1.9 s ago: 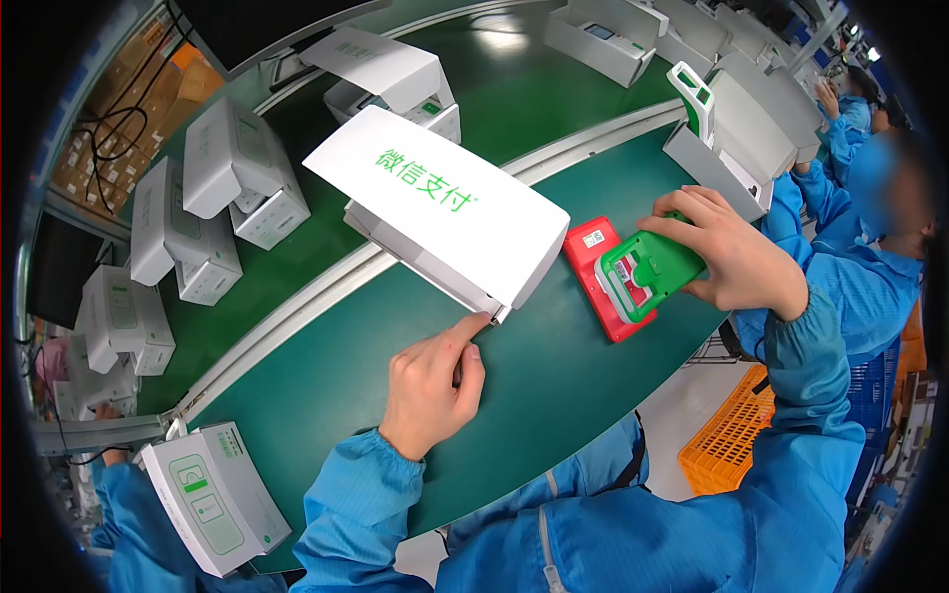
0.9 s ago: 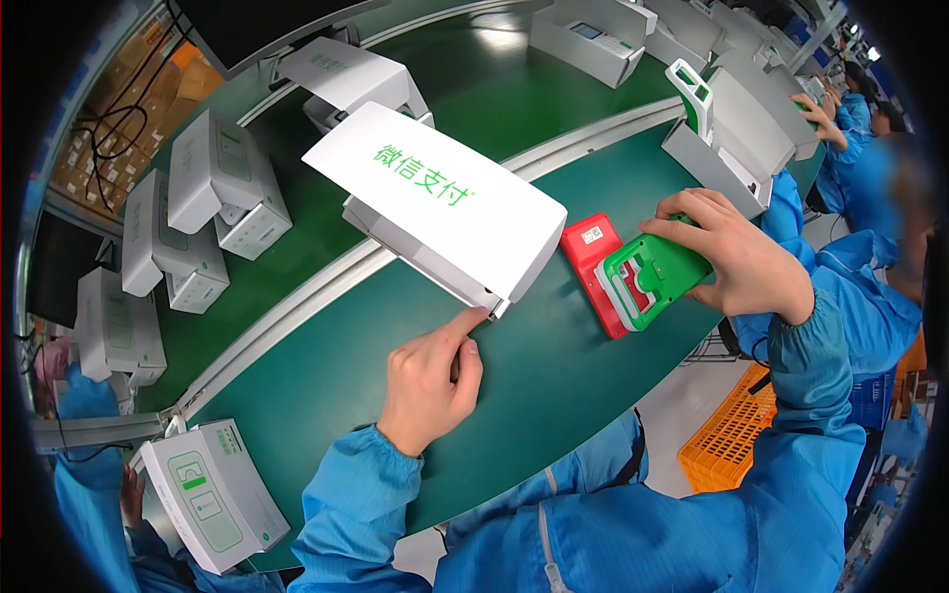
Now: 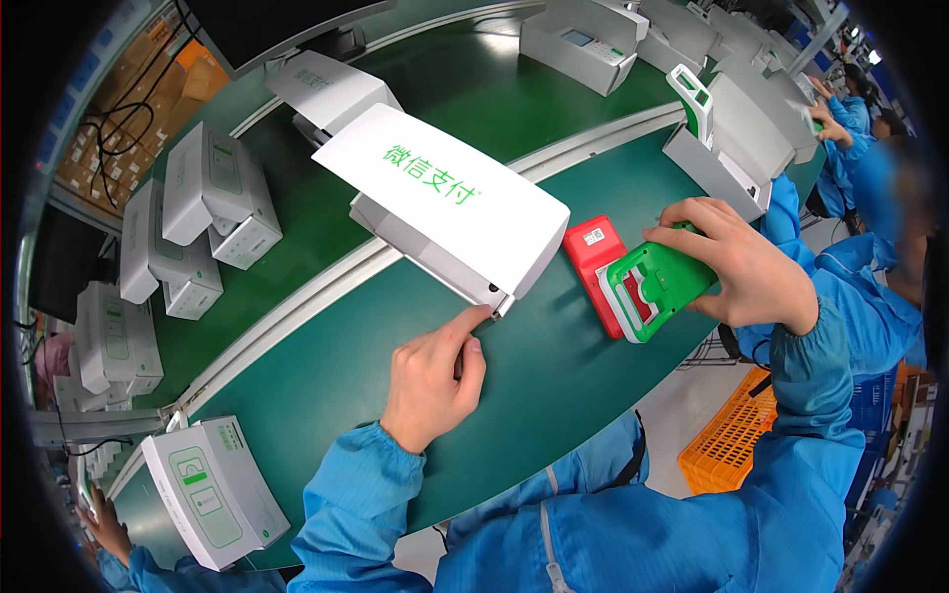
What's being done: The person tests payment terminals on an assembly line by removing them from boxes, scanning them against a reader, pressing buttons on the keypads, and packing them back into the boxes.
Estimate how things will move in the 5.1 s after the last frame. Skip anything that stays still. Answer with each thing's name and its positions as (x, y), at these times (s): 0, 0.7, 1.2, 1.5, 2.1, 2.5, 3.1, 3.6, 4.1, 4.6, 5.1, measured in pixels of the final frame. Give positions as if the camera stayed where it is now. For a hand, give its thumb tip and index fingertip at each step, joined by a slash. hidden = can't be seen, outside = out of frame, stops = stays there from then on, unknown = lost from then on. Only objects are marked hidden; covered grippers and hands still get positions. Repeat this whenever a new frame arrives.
white and green payment terminal: (658, 283) (676, 270) (688, 260) (692, 230) (717, 254) (578, 240) (528, 172) (459, 69) (441, 80) stops
white box with green lettering: (445, 211) (445, 211) (445, 211) (445, 211) (445, 211) (518, 161) (544, 150) (463, 59) (442, 71) stops
white and green payment terminal: hidden hidden hidden hidden hidden hidden hidden hidden (408, 257) (419, 233) (431, 291)
white box with green lettering: (220, 196) (220, 196) (220, 196) (220, 196) (220, 196) (220, 196) (220, 196) (190, 199) (450, 249) (496, 224) (535, 216)
left hand: (469, 340)/(479, 309) (484, 334)/(493, 300) (493, 330)/(503, 293) (500, 325)/(511, 289) (522, 319)/(532, 273) (557, 316)/(555, 281) (432, 237)/(423, 213) (260, 221)/(237, 232) (533, 364)/(497, 346) (552, 344)/(535, 311) (518, 405)/(432, 303)
right hand: (693, 296)/(657, 239) (707, 282)/(671, 227) (723, 277)/(686, 219) (717, 268)/(688, 215) (728, 290)/(677, 237) (598, 328)/(581, 239) (558, 204)/(541, 148) (464, 90)/(465, 63) (460, 405)/(415, 318) (437, 277)/(446, 187) (490, 327)/(438, 211)

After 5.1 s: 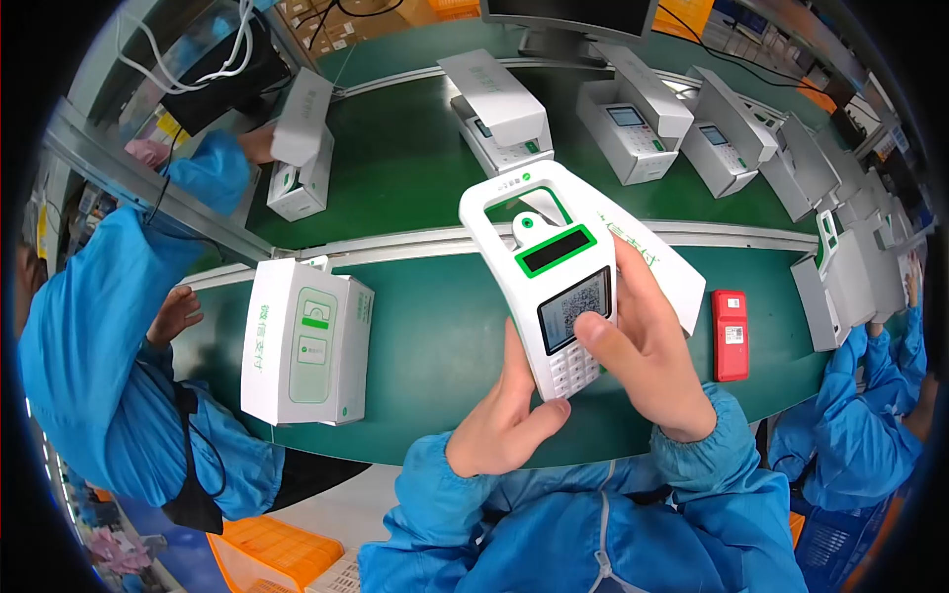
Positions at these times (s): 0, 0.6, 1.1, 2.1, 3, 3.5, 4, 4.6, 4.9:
white and green payment terminal: (546, 282) (586, 294) (586, 314) (606, 340) (618, 340) (637, 336) (659, 329) stops
left hand: (558, 406)/(541, 294) (578, 422)/(561, 301) (588, 429)/(565, 318) (594, 441)/(586, 342) (608, 438)/(596, 339) (621, 439)/(607, 334) (647, 430)/(633, 330) (656, 417)/(634, 329) (655, 420)/(636, 333)
right hand: (574, 326)/(580, 227) (626, 373)/(627, 245) (626, 389)/(634, 268) (640, 425)/(642, 298) (650, 417)/(655, 300) (660, 402)/(672, 297) (684, 397)/(697, 287) (695, 402)/(701, 286) (698, 402)/(704, 287)

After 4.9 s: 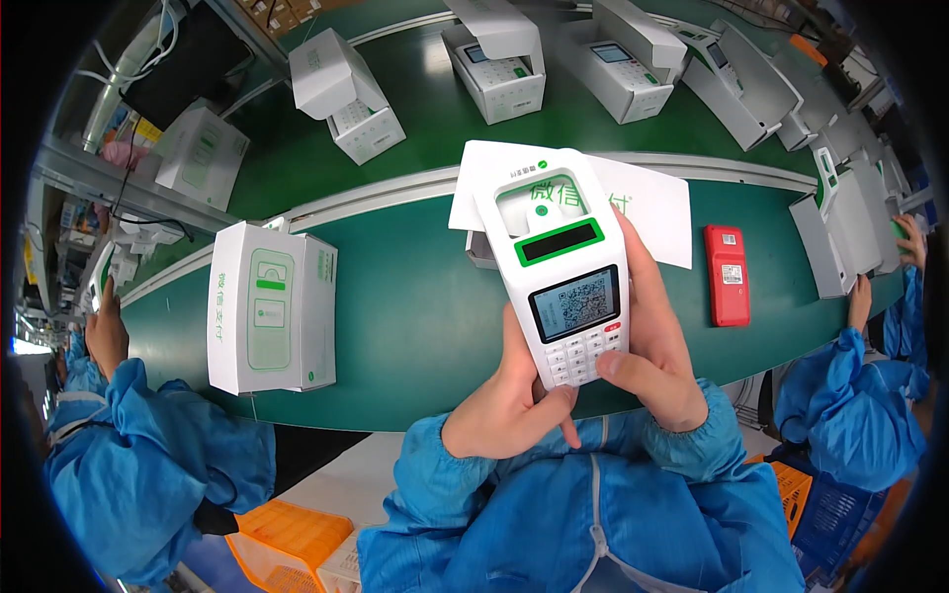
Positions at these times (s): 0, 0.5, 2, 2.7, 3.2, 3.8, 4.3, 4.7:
white and green payment terminal: (560, 271) (556, 273) (582, 278) (561, 282) (639, 300) (811, 304) (798, 289) (802, 277)
white box with green lettering: (608, 205) (608, 205) (608, 205) (608, 205) (608, 205) (552, 226) (538, 226) (544, 228)
left hand: (566, 392)/(537, 281) (560, 400)/(530, 279) (591, 389)/(558, 286) (568, 394)/(532, 284) (584, 379)/(552, 268) (525, 198)/(448, 147) (520, 235)/(489, 188) (528, 231)/(495, 189)
right hand: (609, 369)/(609, 212) (601, 348)/(604, 217) (629, 366)/(633, 222) (625, 382)/(611, 228) (690, 404)/(679, 245) (840, 317)/(815, 268) (811, 317)/(813, 258) (817, 308)/(815, 250)

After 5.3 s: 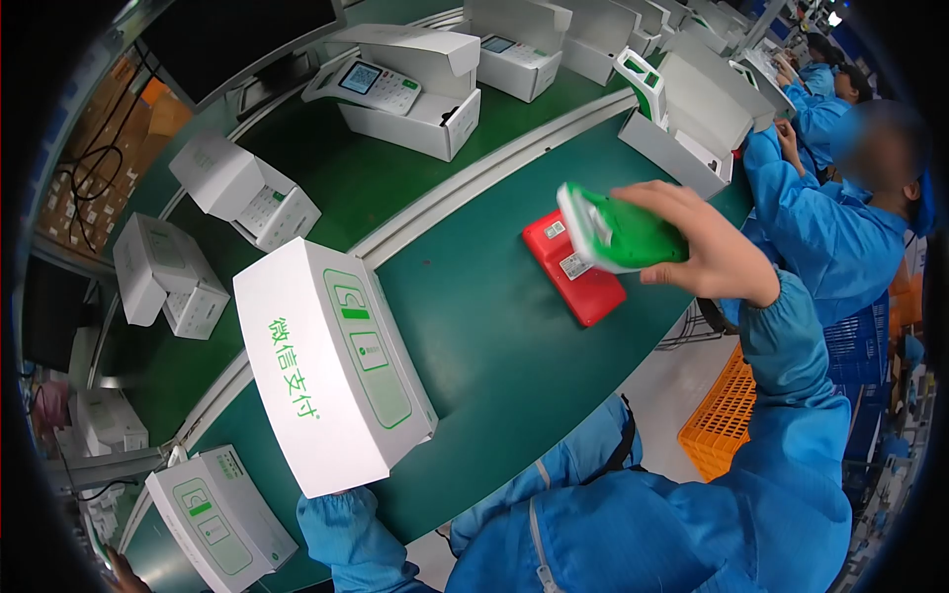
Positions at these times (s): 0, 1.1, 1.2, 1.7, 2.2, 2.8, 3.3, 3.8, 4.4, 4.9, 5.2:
white and green payment terminal: (623, 233) (336, 507) (299, 418) (365, 308) (385, 264) hidden hidden hidden hidden hidden hidden
white box with green lettering: (332, 366) (389, 295) (400, 251) (368, 271) (377, 231) (261, 174) stops
white and green payment terminal: (363, 85) (363, 85) (363, 85) (363, 85) (363, 85) (363, 85) (441, 163) (420, 208) (447, 231) (459, 225) (465, 230)
white box with green lettering: (412, 93) (412, 93) (412, 93) (412, 93) (412, 93) (403, 90) (564, 178) (595, 183) stops
white box with green lettering: (245, 193) (245, 193) (245, 193) (245, 193) (215, 206) (192, 227) (184, 238) stops
left hand: (314, 385)/(285, 357) (356, 320)/(334, 301) (355, 334)/(323, 310) (276, 322)/(235, 294) (253, 261)/(235, 253) (236, 307)/(241, 299) (280, 288)/(285, 281) (477, 353)/(412, 249) (498, 367)/(445, 264) (510, 355)/(460, 257) (517, 356)/(467, 260)
right hand: (657, 263)/(623, 199) (393, 560)/(343, 486) (344, 484)/(305, 389) (392, 367)/(356, 316) (458, 343)/(411, 300) (429, 167)/(424, 138) (443, 213)/(484, 119) (378, 202)/(410, 125) (517, 290)/(469, 147) (526, 282)/(474, 146) (548, 291)/(478, 150)

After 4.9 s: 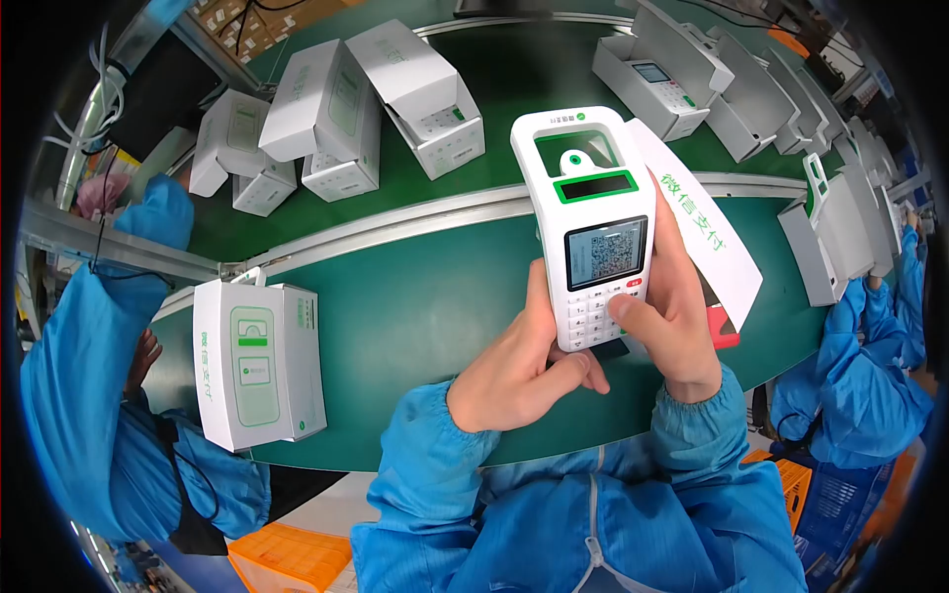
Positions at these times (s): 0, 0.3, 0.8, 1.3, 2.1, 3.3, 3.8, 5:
white and green payment terminal: (589, 227) (592, 234) (621, 230) (638, 229) (669, 230) (811, 302) (814, 297) (835, 292)
left hand: (577, 356)/(575, 253) (581, 360)/(579, 258) (615, 350)/(605, 259) (632, 345)/(612, 249) (663, 308)/(648, 264) unknown
right hand: (622, 303)/(632, 167) (637, 321)/(634, 172) (658, 327)/(665, 173) (686, 345)/(678, 180) (705, 348)/(716, 192) (809, 338)/(818, 264) (818, 330)/(813, 270) (838, 322)/(834, 267)

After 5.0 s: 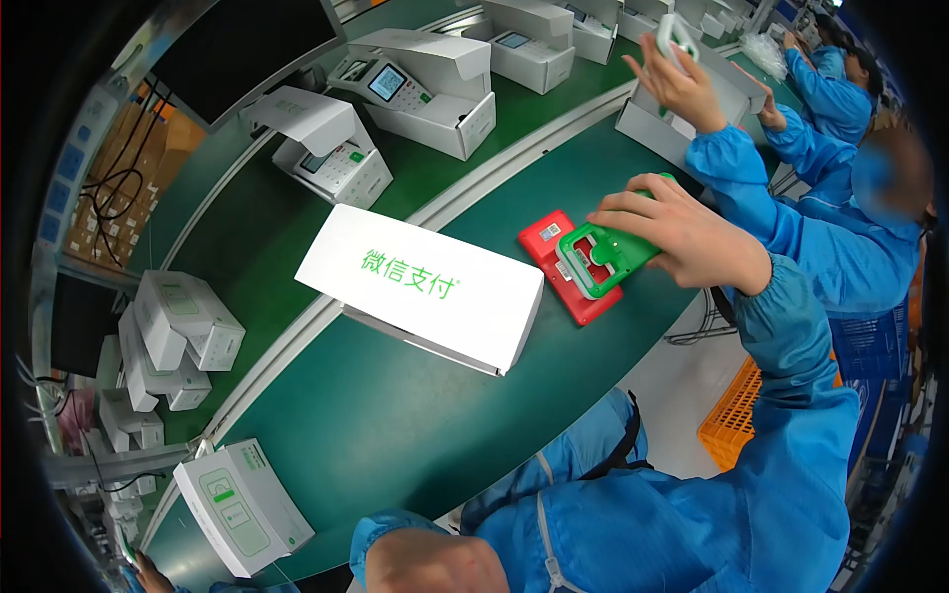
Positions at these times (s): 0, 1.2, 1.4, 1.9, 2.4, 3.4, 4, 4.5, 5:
white and green payment terminal: (612, 249) (596, 507) (429, 414) (426, 272) hidden hidden hidden hidden hidden
white box with green lettering: (421, 288) (445, 279) (451, 270) (477, 233) (328, 230) (214, 206) stops
white and green payment terminal: (383, 83) (383, 83) (383, 83) (383, 83) (383, 83) (463, 194) (370, 146) (351, 180) (358, 166)
left hand: outside (533, 345)/(521, 351) (528, 363)/(507, 340) (503, 367)/(496, 355) (343, 337)/(339, 324) (349, 252)/(357, 242) (401, 280)/(333, 159) (410, 308)/(332, 172) (430, 309)/(359, 174)
right hand: (659, 263)/(598, 220) (646, 509)/(576, 472) (476, 454)/(435, 388) (442, 280)/(446, 199) (491, 195)/(483, 173) (459, 211)/(482, 131) (340, 46)/(342, 31) (425, 195)/(352, 47) (448, 200)/(373, 22)

